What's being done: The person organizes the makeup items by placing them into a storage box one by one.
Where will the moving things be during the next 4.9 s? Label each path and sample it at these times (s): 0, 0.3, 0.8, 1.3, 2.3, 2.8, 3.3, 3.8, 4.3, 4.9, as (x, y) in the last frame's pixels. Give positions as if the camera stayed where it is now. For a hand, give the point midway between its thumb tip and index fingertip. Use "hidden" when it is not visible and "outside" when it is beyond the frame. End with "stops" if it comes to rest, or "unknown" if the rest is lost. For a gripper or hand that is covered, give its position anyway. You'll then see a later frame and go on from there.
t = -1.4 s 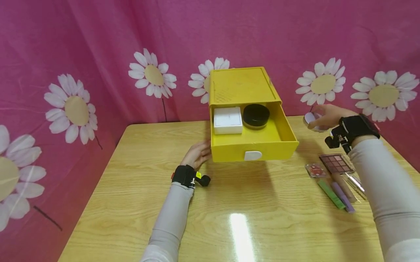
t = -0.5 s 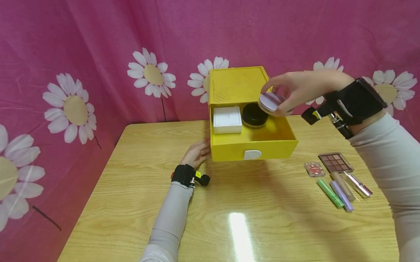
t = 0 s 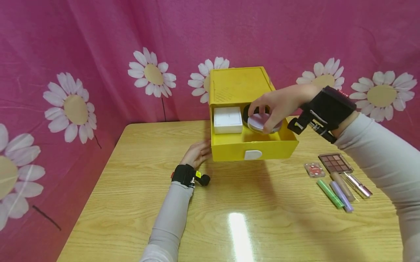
round lavender powder compact: (263, 123) (263, 128) (263, 130) (262, 133) stops
right hand: (257, 125) (257, 130) (256, 132) (257, 134) (258, 136) (256, 138) (255, 136) (242, 124) (245, 153) (250, 156)

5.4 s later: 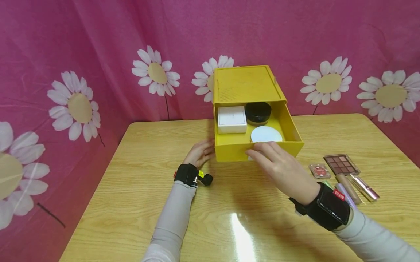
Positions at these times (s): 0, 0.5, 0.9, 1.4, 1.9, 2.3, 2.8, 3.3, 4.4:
yellow drawer with white tab: (259, 148) (256, 142) (253, 128) (251, 116) (250, 113) stops
right hand: (252, 155) (251, 148) (248, 133) (246, 121) (244, 118) (244, 116) (244, 120) (244, 135) (247, 139)

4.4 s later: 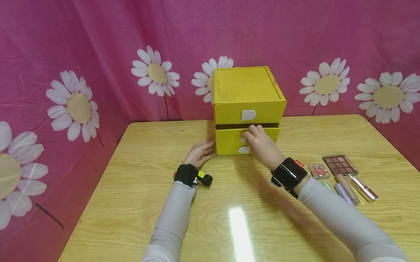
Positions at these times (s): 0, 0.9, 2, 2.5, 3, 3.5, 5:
yellow drawer with white tab: (247, 137) (251, 153) (253, 160) stops
small clear square blush compact: (318, 171) (318, 171) (318, 171) (318, 171) (318, 171) (318, 171) (316, 156)
right hand: (247, 139) (249, 163) (251, 176) (259, 174) (297, 140) (306, 160) (308, 157)

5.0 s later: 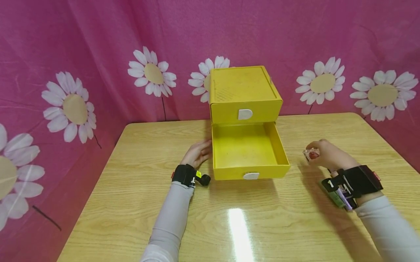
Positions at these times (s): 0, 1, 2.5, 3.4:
small clear square blush compact: (312, 154) (256, 131) hidden (225, 147)
right hand: (305, 155) (253, 136) (222, 147) (220, 142)

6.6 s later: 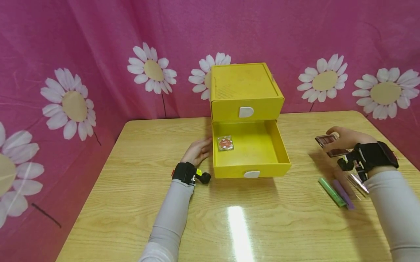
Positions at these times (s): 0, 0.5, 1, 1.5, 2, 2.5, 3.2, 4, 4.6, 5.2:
brown nine-pan eyeshadow palette: hidden (317, 132) (291, 128) (261, 137) (255, 142) (252, 142) stops

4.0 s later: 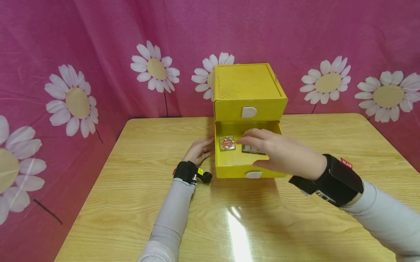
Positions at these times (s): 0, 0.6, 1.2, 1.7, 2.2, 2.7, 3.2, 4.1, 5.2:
yellow drawer with white tab: (252, 157) (252, 157) (252, 157) (251, 153) (249, 141) (247, 132) stops
right hand: (246, 154) (249, 176) (252, 173) (251, 166) (247, 148) (247, 134) (247, 131) (242, 146) (244, 148)

